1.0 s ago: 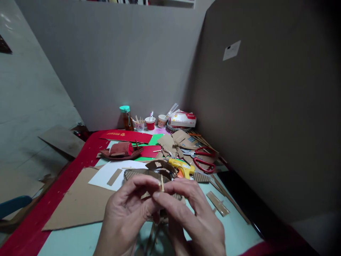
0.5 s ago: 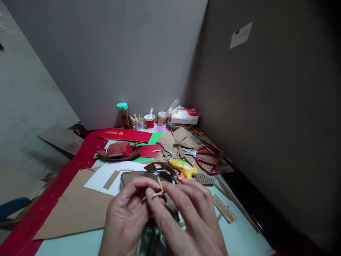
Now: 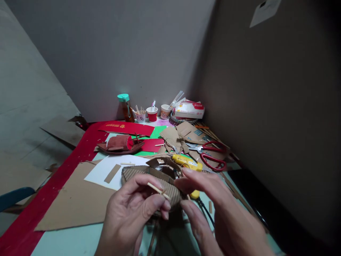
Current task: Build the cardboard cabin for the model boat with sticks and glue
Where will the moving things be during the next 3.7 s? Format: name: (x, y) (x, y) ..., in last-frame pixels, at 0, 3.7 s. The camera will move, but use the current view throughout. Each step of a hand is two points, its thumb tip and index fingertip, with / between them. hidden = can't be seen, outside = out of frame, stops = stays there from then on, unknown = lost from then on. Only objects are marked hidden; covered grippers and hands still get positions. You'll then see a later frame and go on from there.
small wooden stick cross: (159, 191) (137, 188)
red-handled scissors: (208, 154) (179, 219)
left hand: (171, 192)/(160, 191) (146, 182)/(140, 186)
right hand: (182, 200)/(177, 175) (164, 255)/(164, 203)

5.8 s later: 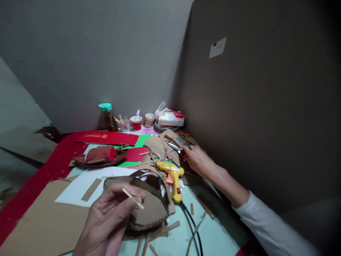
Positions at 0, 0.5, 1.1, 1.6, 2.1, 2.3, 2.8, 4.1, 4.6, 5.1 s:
small wooden stick cross: (134, 199) (131, 203) (140, 204) (147, 217) (162, 207) (195, 191) (194, 185) (151, 203) (145, 203) (141, 202)
folded cardboard cabin with windows: (148, 177) (148, 177) (148, 177) (148, 177) (148, 177) (148, 177) (148, 178) (149, 186) (147, 189) (142, 190)
left hand: (142, 193)/(133, 196) (139, 198)/(129, 202) (146, 200)/(141, 196) unknown
right hand: (179, 157)/(180, 150) (136, 211)/(138, 208) (151, 206)/(146, 213) (156, 218)/(148, 226) (172, 207)/(171, 217) (202, 188)/(203, 197) (198, 185)/(198, 192) (162, 198)/(157, 202) (153, 199)/(151, 207) (150, 197)/(148, 205)

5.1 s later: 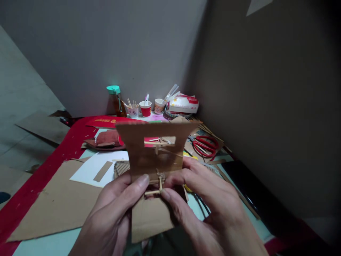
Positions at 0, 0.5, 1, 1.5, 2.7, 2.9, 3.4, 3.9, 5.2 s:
small wooden stick cross: (158, 190) (160, 187) (157, 187) (159, 193) (160, 193) (159, 192) (162, 190) (166, 198) (146, 178)
folded cardboard cabin with windows: (157, 176) (154, 182) (151, 182) (150, 182) (158, 179) (156, 181) (156, 183) (163, 190) (141, 169)
right hand: (168, 185)/(166, 194) (169, 188)/(165, 193) (165, 190)/(159, 190) (173, 175)/(168, 167) (167, 184)/(164, 166) (166, 185)/(163, 167) (167, 187)/(162, 176) (168, 185)/(159, 170) (212, 156)/(210, 168)

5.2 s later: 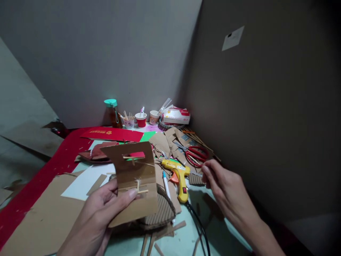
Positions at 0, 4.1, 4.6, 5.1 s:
small wooden stick cross: (140, 191) (134, 185) stops
left hand: (141, 184)/(136, 178) (136, 177)/(132, 176) (139, 179)/(133, 176) (136, 177)/(134, 174)

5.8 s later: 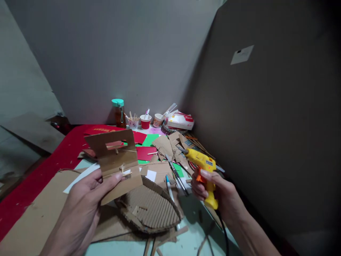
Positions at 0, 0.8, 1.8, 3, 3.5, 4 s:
small wooden stick cross: (124, 173) (129, 176) (149, 195) hidden hidden (134, 180)
folded cardboard cabin with windows: (117, 165) (123, 169) (147, 190) (134, 185) (142, 195) (130, 174)
yellow hot glue gun: (204, 165) hidden (184, 169) stops
left hand: (130, 168)/(126, 168) (134, 175)/(129, 171) (151, 186)/(148, 177) (129, 181)/(129, 171) (132, 183)/(135, 180) (138, 175)/(132, 166)

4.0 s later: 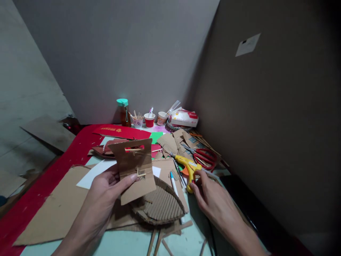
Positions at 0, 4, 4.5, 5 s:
folded cardboard cabin with windows: (135, 169) hidden hidden (146, 192)
yellow hot glue gun: (189, 166) hidden hidden (202, 168)

